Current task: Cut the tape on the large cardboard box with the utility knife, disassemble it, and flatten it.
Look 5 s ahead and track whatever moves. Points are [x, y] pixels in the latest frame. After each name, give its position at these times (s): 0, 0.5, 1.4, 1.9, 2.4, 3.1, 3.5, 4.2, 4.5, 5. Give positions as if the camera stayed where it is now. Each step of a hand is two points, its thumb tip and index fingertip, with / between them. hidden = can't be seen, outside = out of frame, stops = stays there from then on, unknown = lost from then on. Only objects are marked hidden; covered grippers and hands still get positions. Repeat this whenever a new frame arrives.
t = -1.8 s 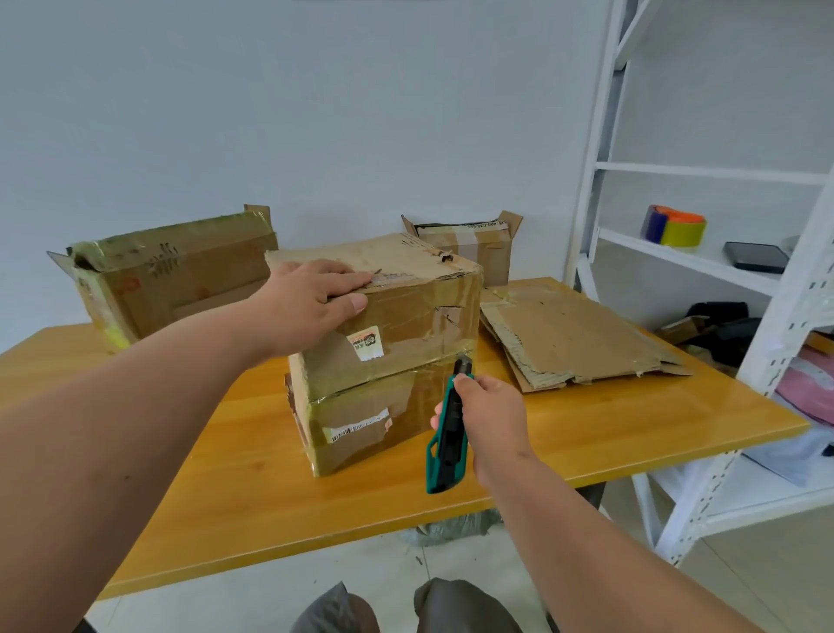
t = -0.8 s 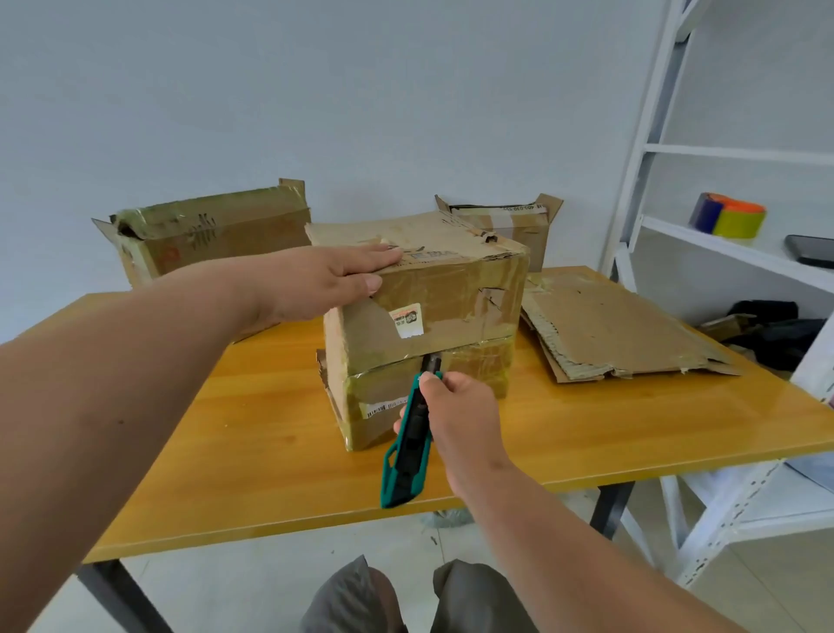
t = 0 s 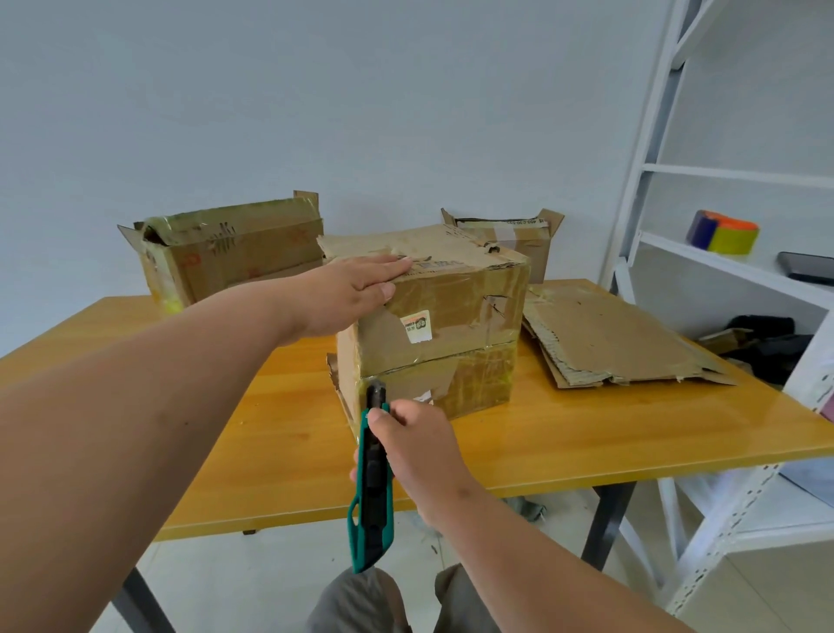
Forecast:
large brown cardboard box with yellowish tape: [427, 333] [428, 333] [444, 333] [463, 329] [478, 336] [495, 335] stops
teal utility knife: [373, 476] [418, 467] [490, 409] [543, 360] [564, 357] [581, 346] [579, 376] [592, 457] [591, 488] [596, 458]
left hand: [395, 287]/[416, 259] [397, 286]/[416, 257] [437, 298]/[454, 264] [498, 280]/[509, 258] [541, 278]/[542, 257] [558, 272]/[554, 256] stops
right hand: [364, 410]/[382, 444] [407, 406]/[403, 427] [497, 366]/[476, 363] [531, 355]/[535, 315] [545, 353]/[564, 317] [567, 343]/[585, 312] [565, 369]/[571, 340] [575, 405]/[560, 402] [571, 425]/[556, 422] [577, 408]/[575, 427]

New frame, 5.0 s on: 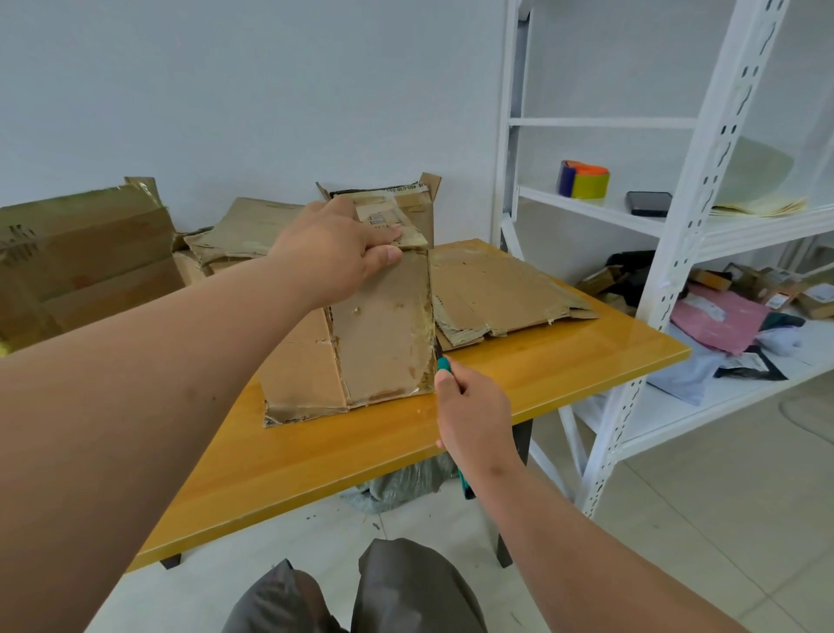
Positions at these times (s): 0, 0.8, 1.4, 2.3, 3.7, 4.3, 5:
large brown cardboard box with yellowish tape: [354, 315] [357, 315] [350, 315] [254, 320] [226, 309] [228, 306] [209, 300]
teal utility knife: [452, 418] [477, 447] [491, 460] [421, 387] [310, 381] stops
left hand: [399, 237]/[400, 218] [405, 240]/[405, 220] [390, 238]/[397, 220] [188, 262]/[224, 239] [185, 334]/[147, 235] [177, 342]/[139, 244] [113, 259]/[152, 268]
right hand: [446, 369]/[440, 389] [450, 398]/[445, 412] [468, 418]/[464, 425] [409, 384]/[402, 355] [273, 324]/[273, 226] [279, 323]/[273, 231] [272, 258]/[293, 183]

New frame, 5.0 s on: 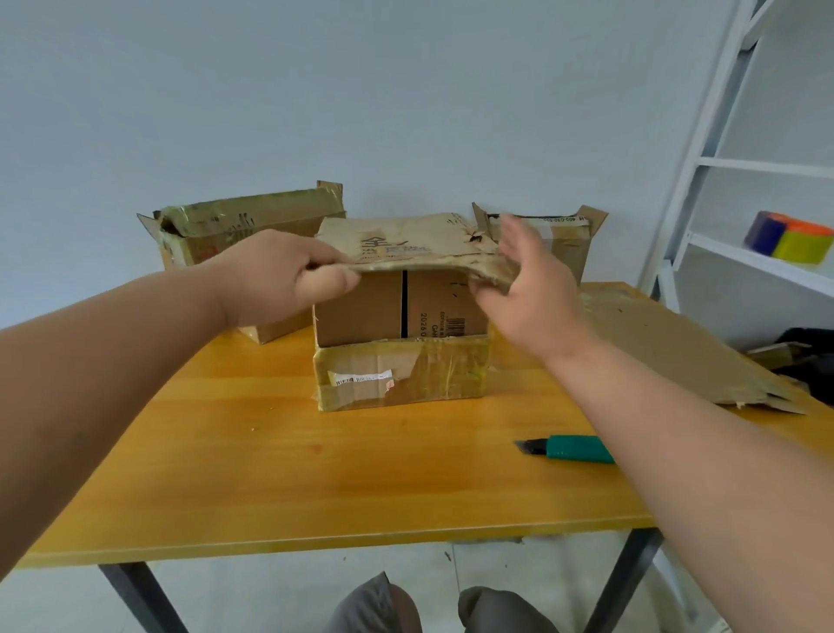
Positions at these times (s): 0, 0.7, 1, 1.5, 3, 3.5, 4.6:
large brown cardboard box with yellowish tape: [404, 313] [406, 302] [407, 309] [401, 320] [417, 335] [409, 333] [392, 368]
left hand: [358, 268]/[361, 274] [337, 224]/[321, 210] [376, 275]/[323, 217] [358, 265]/[317, 233] [402, 247]/[319, 233] [375, 255]/[315, 227] [348, 355]/[347, 216]
right hand: [464, 282]/[499, 211] [456, 332]/[476, 311] [476, 340]/[481, 319] [479, 382]/[462, 333] [504, 290]/[511, 252] [500, 292]/[501, 273] [529, 340]/[509, 349]

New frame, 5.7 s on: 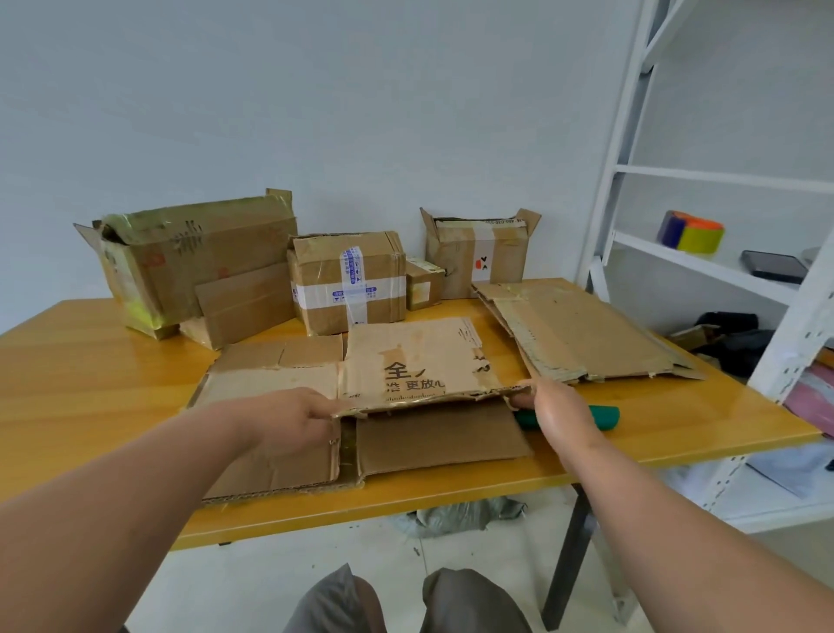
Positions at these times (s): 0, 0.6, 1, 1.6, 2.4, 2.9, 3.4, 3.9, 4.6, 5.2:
large brown cardboard box with yellowish tape: [365, 405] [349, 405] [346, 400] [343, 397] [338, 398] [341, 401] [341, 405] [341, 404] [332, 410] [373, 405]
left hand: [339, 422]/[358, 423] [381, 445]/[355, 395] [365, 413]/[361, 399] [350, 382]/[337, 361] [349, 405]/[318, 378] [343, 441]/[320, 382] [290, 387]/[307, 391] [280, 401]/[289, 386] [262, 422]/[209, 399] [236, 406]/[239, 362]
right hand: [532, 391]/[521, 395] [406, 423]/[420, 384] [386, 415]/[398, 385] [353, 383]/[376, 360] [347, 407]/[371, 374] [351, 422]/[375, 377] [384, 398]/[383, 382] [436, 389]/[458, 379] [466, 390]/[482, 383] [528, 386]/[534, 368]

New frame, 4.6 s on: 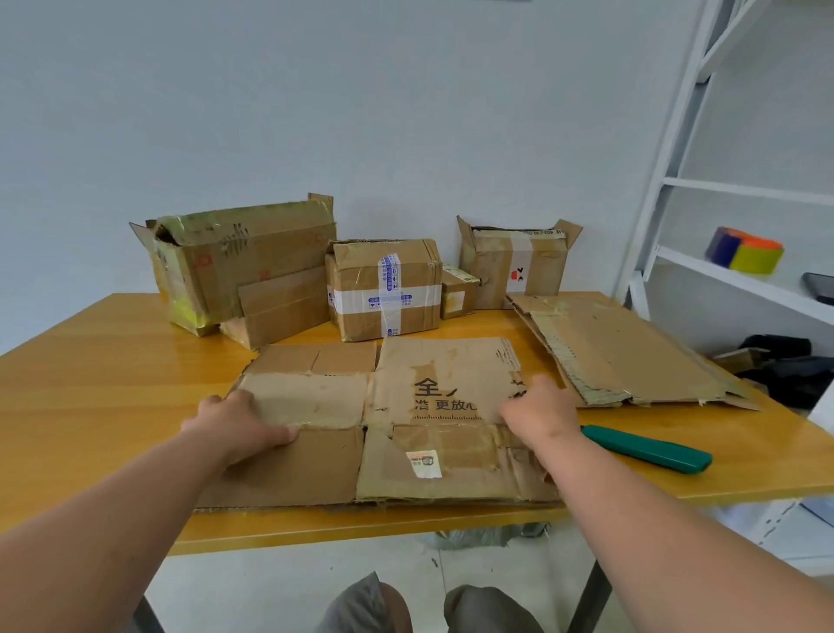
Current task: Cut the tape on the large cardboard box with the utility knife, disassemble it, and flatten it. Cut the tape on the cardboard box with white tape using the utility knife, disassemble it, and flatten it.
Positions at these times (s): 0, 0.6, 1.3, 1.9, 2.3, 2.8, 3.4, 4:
large brown cardboard box with yellowish tape: [371, 420] [410, 414] [588, 367] [611, 325] [604, 332] [601, 344] [599, 349] [612, 337]
left hand: [300, 426]/[249, 400] [277, 410]/[281, 366] [434, 331]/[416, 255] [487, 317]/[499, 270] [515, 346]/[507, 307] [551, 358]/[524, 340] [549, 358]/[526, 346] [440, 299]/[439, 314]
right hand: [504, 406]/[521, 400] [571, 407]/[578, 389] [808, 405]/[804, 394] [789, 327]/[782, 327] [660, 337]/[672, 318] [607, 335]/[620, 319] [591, 351]/[608, 334] [514, 324]/[507, 325]

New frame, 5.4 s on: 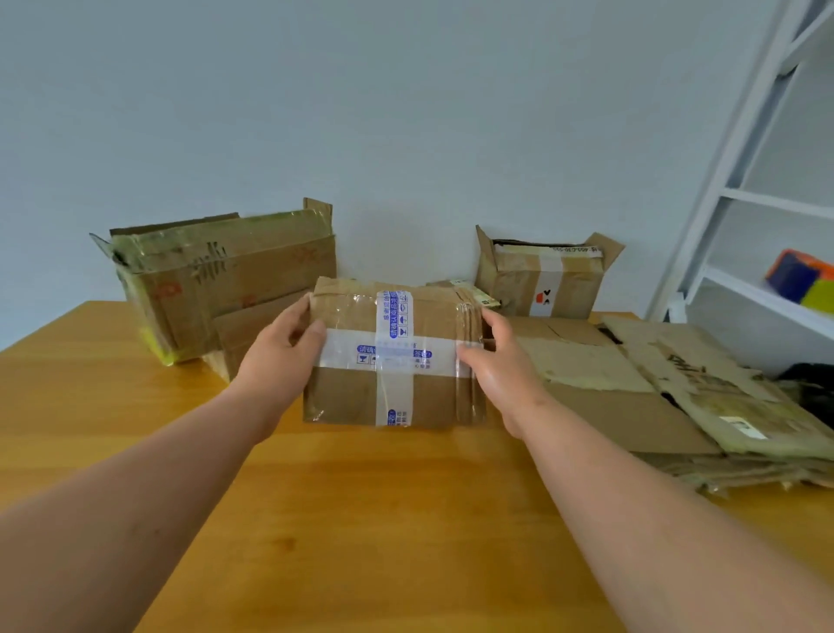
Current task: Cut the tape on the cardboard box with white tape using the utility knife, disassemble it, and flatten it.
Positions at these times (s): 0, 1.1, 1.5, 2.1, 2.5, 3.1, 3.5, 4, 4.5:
teal utility knife: [671, 557] [671, 557] [722, 555] [534, 464] [511, 448] [498, 441] [498, 449] [492, 481] [501, 453]
cardboard box with crossed white tape: [394, 355] [384, 424] [384, 427] [382, 433] [381, 425] stops
left hand: [322, 317]/[315, 291] [388, 415]/[410, 380] [412, 428]/[410, 388] [412, 431]/[419, 380] [390, 407]/[425, 384] [415, 404]/[428, 381] stops
right hand: [460, 343]/[476, 307] [546, 477]/[530, 481] [648, 558]/[648, 545] [550, 482]/[529, 467] [530, 458]/[513, 467] [518, 453]/[506, 463] [518, 463]/[515, 484] [519, 497]/[512, 508] [519, 461]/[514, 476]

